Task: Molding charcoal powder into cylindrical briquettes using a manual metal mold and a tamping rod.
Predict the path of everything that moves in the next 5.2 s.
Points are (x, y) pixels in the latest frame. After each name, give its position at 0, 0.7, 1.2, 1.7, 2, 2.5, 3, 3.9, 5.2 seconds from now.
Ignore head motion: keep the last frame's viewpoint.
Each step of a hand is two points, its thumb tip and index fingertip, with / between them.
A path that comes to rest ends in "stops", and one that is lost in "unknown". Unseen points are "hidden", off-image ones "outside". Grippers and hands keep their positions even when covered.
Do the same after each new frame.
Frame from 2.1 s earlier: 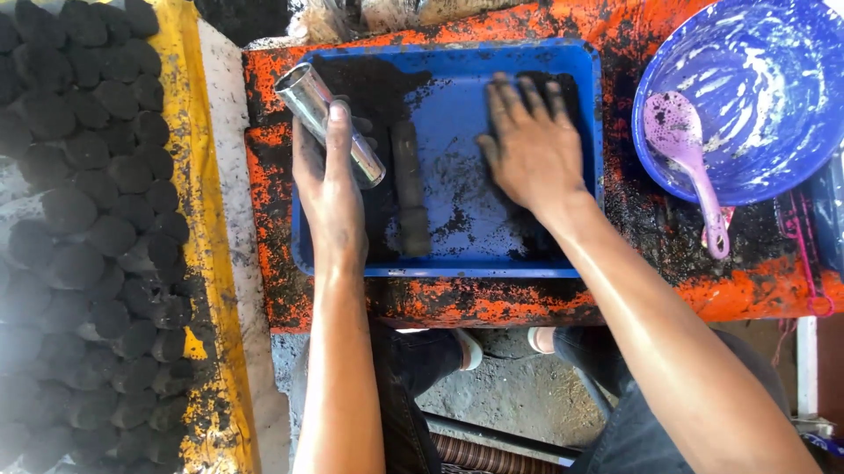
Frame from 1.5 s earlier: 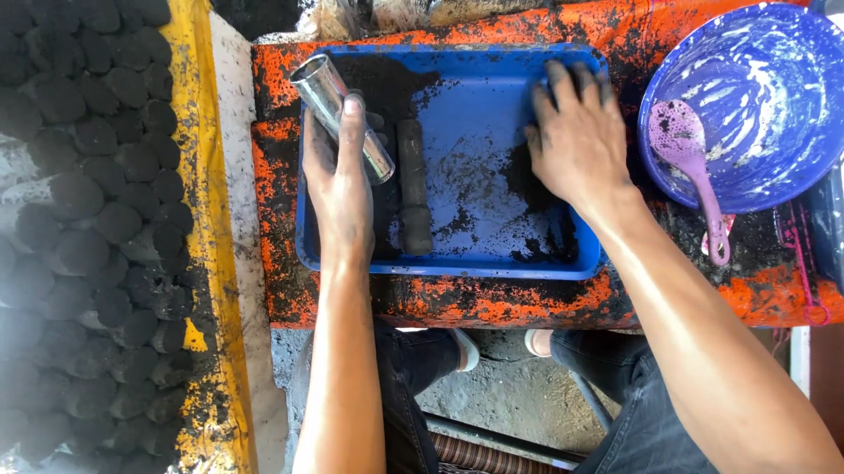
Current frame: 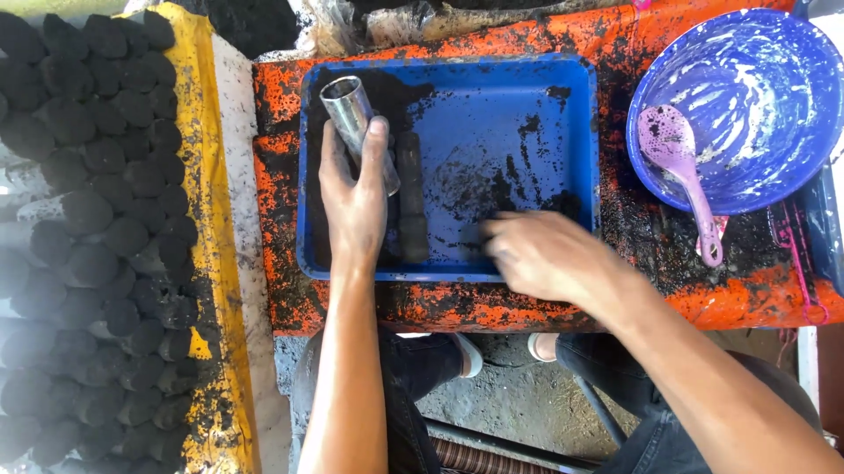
cylindrical metal mold: (359, 132) (379, 127) (388, 124) (383, 124) (378, 120) (381, 120) (418, 130) (486, 176) (494, 178)
left hand: (389, 109)/(333, 113) (406, 122)/(355, 116) (422, 124)/(372, 114) (419, 121)/(368, 112) (412, 122)/(364, 110) (421, 129)/(372, 110) (452, 140)/(407, 114) (513, 195)/(489, 159) (508, 200)/(496, 170)
right hand: (506, 262)/(499, 271) (519, 224)/(504, 199) (511, 214)/(501, 205) (528, 241)/(521, 230) (530, 250)/(525, 246) (496, 252)/(489, 247) (528, 230)/(521, 206) (515, 277)/(521, 262) (510, 85)/(498, 151)

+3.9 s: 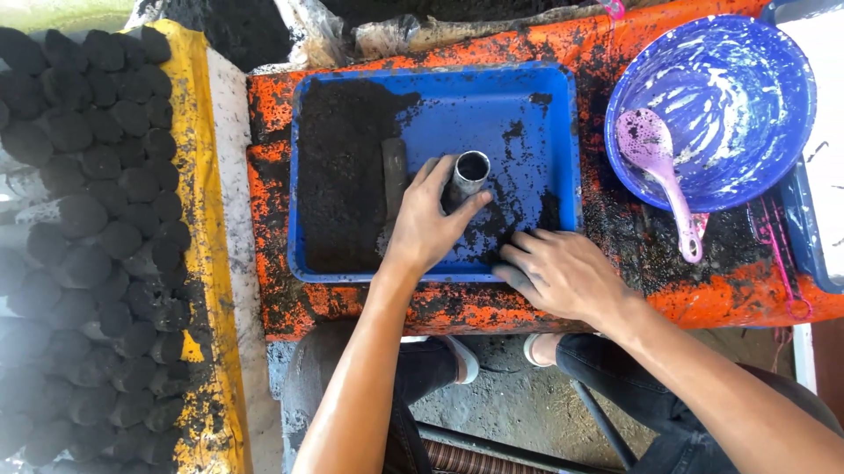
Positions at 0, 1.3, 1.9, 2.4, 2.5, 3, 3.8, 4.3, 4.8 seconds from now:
left hand: (494, 195)/(471, 161) (490, 200)/(479, 172) (487, 210)/(461, 166) (489, 206)/(463, 164) (498, 204)/(471, 163) (495, 210)/(468, 179) (492, 212)/(473, 176) (492, 209)/(472, 178) (493, 205)/(472, 178)
right hand: (501, 275)/(507, 262) (485, 89)/(477, 152) (518, 204)/(520, 176) (500, 230)/(511, 202) (496, 199)/(489, 160) (506, 278)/(509, 249) (474, 295)/(481, 272) (488, 274)/(498, 251) (510, 271)/(523, 271)

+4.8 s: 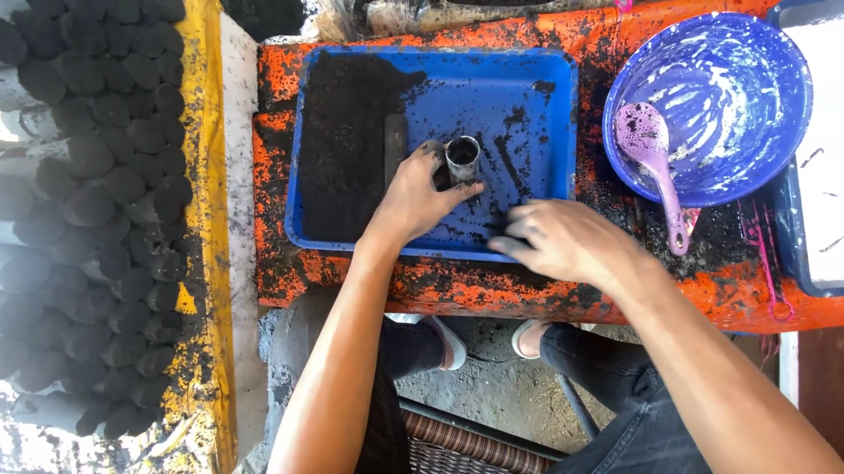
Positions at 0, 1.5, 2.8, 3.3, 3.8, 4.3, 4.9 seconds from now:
right hand: (496, 248)/(510, 251) (498, 240)/(510, 265) (434, 136)/(429, 148) (484, 167)/(444, 132) (521, 244)/(520, 258) (554, 235)/(549, 253) (510, 240)/(524, 215)

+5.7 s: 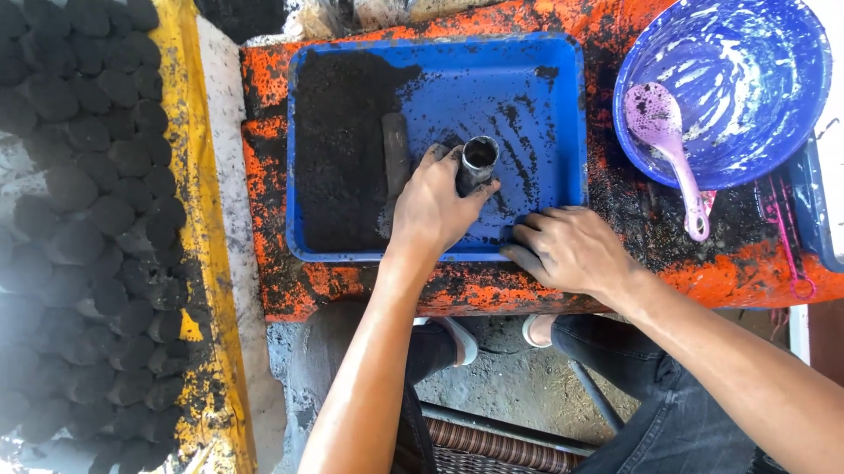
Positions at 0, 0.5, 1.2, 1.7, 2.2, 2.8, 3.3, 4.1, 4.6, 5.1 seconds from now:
cylindrical metal mold: (477, 162) (482, 161) (490, 160) (488, 162) (484, 164) (449, 171) (446, 172) (448, 166) stops
left hand: (490, 188)/(463, 159) (496, 184)/(467, 160) (495, 188)/(466, 162) (495, 192)/(464, 171) (484, 189)/(463, 172) (464, 193)/(443, 167) (462, 191)/(443, 166) (466, 191)/(439, 171) stops
right hand: (506, 253)/(523, 249) (603, 64)/(581, 129) (525, 62)/(495, 113) (486, 76)/(468, 136) (465, 100)/(444, 151) (475, 179)/(454, 175) (480, 161)/(466, 128) (460, 196)/(475, 137) (518, 229)/(532, 222) (524, 213)/(527, 197)

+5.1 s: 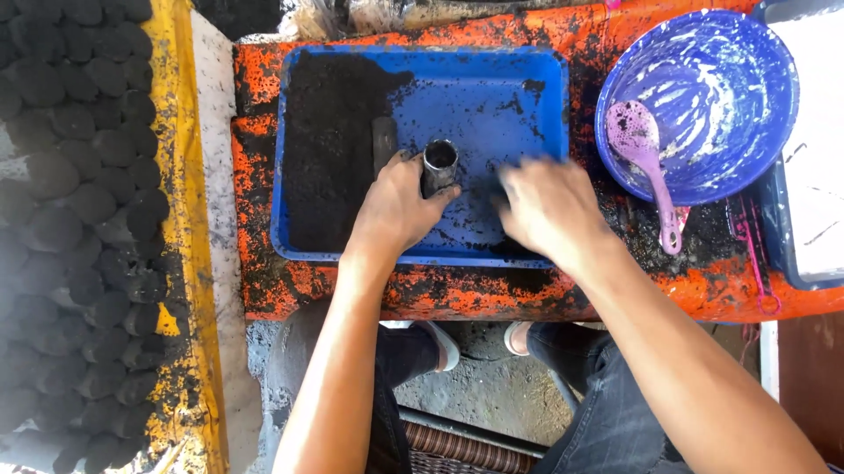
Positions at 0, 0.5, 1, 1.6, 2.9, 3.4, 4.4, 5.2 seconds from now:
cylindrical metal mold: (439, 166) (433, 165) (437, 163) (438, 166) (454, 163) (449, 172) (439, 189) (447, 184)
dark tamping rod: (384, 147) (384, 147) (384, 147) (384, 147) (384, 147) (384, 147) (377, 151) (464, 129)
left hand: (453, 190)/(426, 172) (454, 188)/(432, 174) (451, 188)/(424, 174) (451, 193)/(426, 171) (459, 195)/(432, 167) (457, 189)/(433, 170) (443, 210)/(433, 194) (452, 215)/(443, 196)
right hand: (511, 217)/(515, 203) (472, 151)/(520, 114) (501, 274)/(507, 241) (496, 273)/(509, 247) (441, 84)/(422, 123) (412, 98)/(399, 137) (416, 147)/(375, 134) (509, 136)/(484, 81)

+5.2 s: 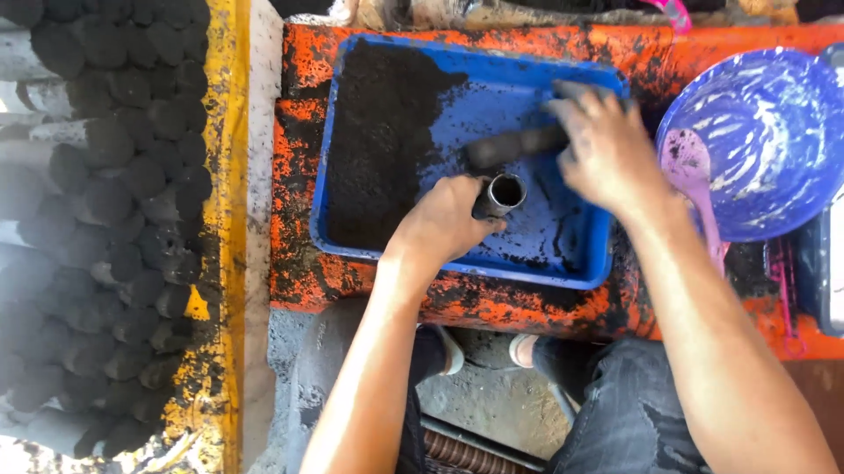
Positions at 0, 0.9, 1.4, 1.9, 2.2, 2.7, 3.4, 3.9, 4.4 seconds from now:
cylindrical metal mold: (501, 196) (505, 199) (499, 199) (497, 205) (496, 212) (492, 212) (499, 200) (498, 202) (518, 236)
dark tamping rod: (525, 142) (629, 177) (600, 156) (581, 178) (544, 212) (503, 234) (499, 192) (494, 198) (618, 292)
left hand: (503, 229)/(493, 208) (512, 229)/(501, 206) (506, 231)/(492, 205) (506, 235)/(496, 202) (506, 238)/(490, 207) (494, 241)/(485, 196) (495, 230)/(482, 187) (499, 236)/(477, 200) (480, 234)/(472, 184)
right hand: (568, 154)/(550, 96) (614, 185)/(670, 107) (569, 163)/(620, 138) (589, 191)/(648, 150) (556, 234)/(568, 215) (513, 233)/(515, 217) (496, 192)/(521, 162) (490, 200)/(515, 170) (623, 268)/(639, 271)

